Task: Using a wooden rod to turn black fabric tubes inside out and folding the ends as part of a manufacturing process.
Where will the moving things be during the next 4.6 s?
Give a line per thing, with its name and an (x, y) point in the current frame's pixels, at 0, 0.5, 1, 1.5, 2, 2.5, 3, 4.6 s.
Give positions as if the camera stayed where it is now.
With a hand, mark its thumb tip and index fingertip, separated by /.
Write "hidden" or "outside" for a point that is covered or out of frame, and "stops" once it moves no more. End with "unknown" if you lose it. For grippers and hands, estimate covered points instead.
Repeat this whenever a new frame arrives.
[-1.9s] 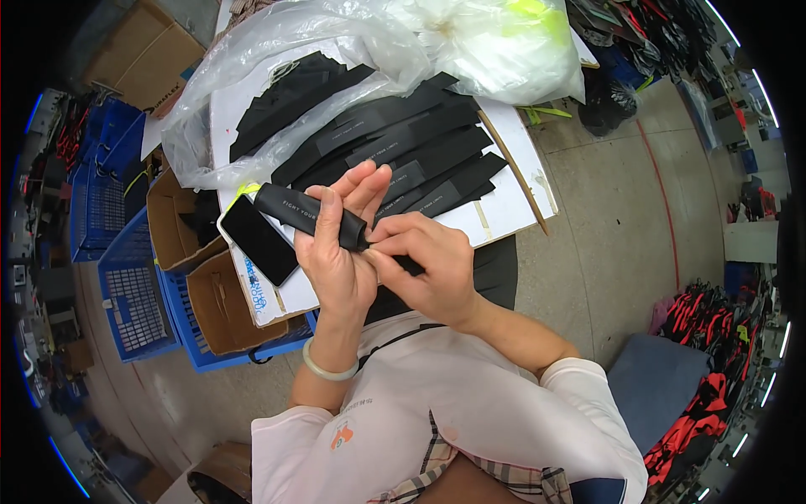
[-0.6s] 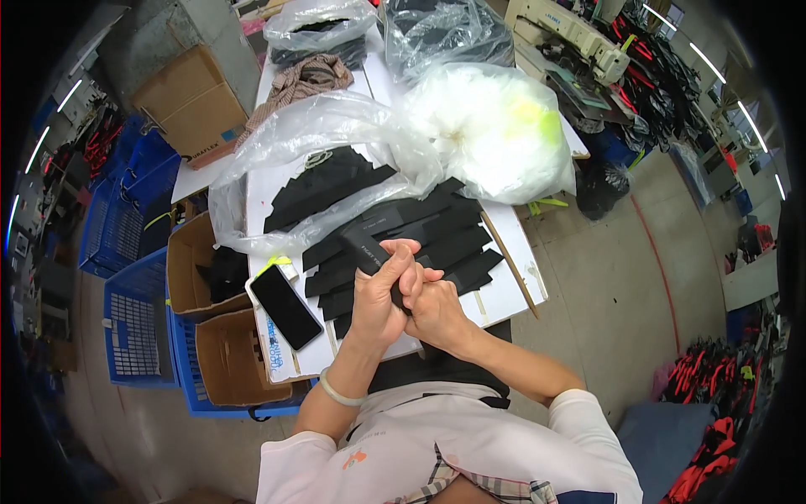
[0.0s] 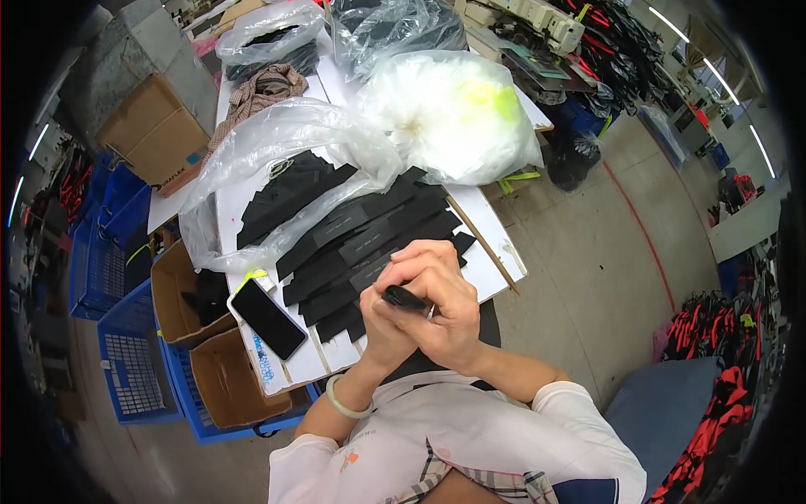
black fabric tube with printed text: (405, 300) (408, 309) (425, 316) (425, 317) (417, 285) (422, 282) (417, 275) hidden
left hand: (429, 290)/(417, 291) (432, 297)/(407, 303) (442, 301)/(418, 307) (442, 303)/(421, 308) (444, 300)/(434, 321) (438, 297)/(464, 305) (427, 300)/(444, 312) unknown
right hand: (383, 310)/(400, 294) (448, 318)/(446, 305) (461, 328)/(449, 324) (454, 329)/(447, 327) (479, 232)/(457, 222) (421, 239)/(439, 252) (406, 241)/(414, 245) (294, 195)/(291, 195)

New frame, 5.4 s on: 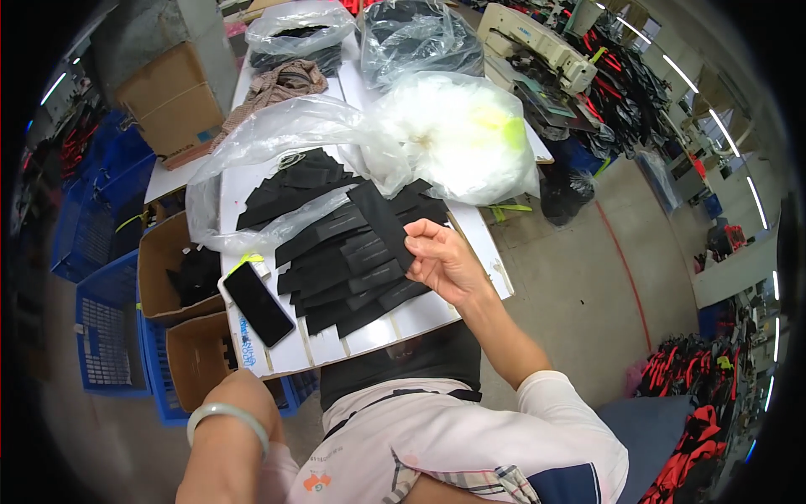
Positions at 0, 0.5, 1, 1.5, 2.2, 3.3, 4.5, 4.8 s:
black fabric tube: (390, 231) (366, 292) (380, 319) (379, 308) (392, 288) (369, 295) (388, 271) (386, 264)
right hand: (413, 238)/(413, 231) (398, 322)/(403, 305) (403, 330)/(405, 314) (399, 306)/(379, 288) (423, 276)/(418, 270) (376, 287)/(386, 296) (403, 289)/(402, 264) (397, 296)/(397, 264)

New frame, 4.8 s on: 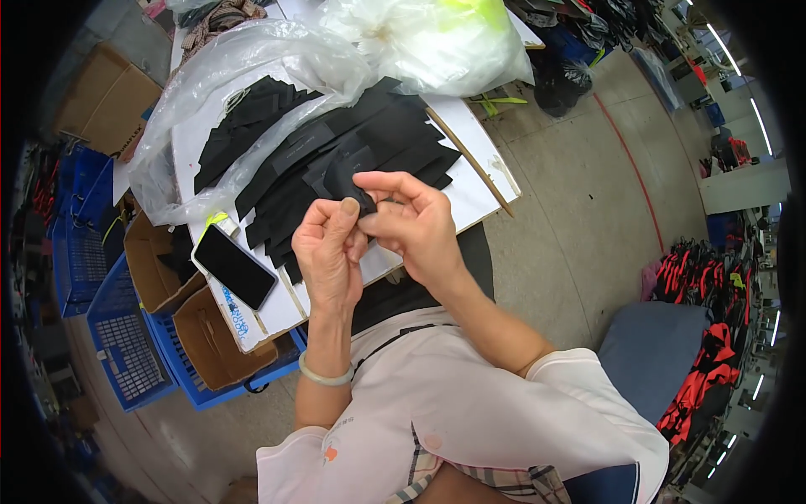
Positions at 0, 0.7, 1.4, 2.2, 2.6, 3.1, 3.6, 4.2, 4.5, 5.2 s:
black fabric tube: (349, 186) (369, 219) (361, 192) (351, 199) (365, 201) (363, 187) (348, 179) (348, 171) (353, 181) (340, 208)
left hand: (342, 202)/(346, 221) (347, 206)/(353, 231) (347, 196)/(342, 210) (337, 201)/(350, 199) (353, 211)/(357, 208) (348, 198)/(353, 192) (345, 197)/(342, 195) (335, 192)/(342, 181) (348, 204)/(347, 177) (306, 212)/(313, 188)
right hand: (370, 224)/(364, 182) (389, 232)/(366, 200) (376, 209)/(363, 165) (370, 206)/(369, 191) (379, 190)/(385, 174) (377, 191)/(385, 177) (366, 183)/(376, 181) (376, 163)/(376, 140) (375, 166)/(380, 162) (377, 202)/(369, 225)

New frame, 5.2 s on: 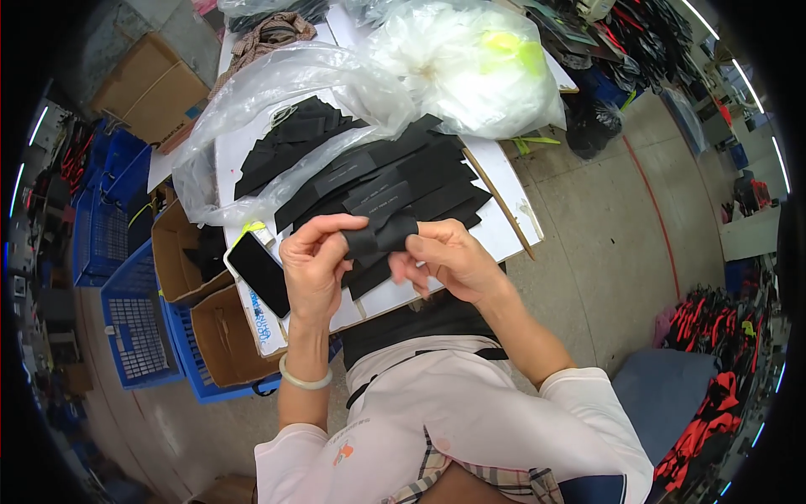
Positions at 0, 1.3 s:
black fabric tube: (379, 238) (333, 245)
left hand: (346, 237)/(356, 217) (307, 200)/(323, 229)
right hand: (413, 237)/(403, 257) (338, 258)/(349, 267)

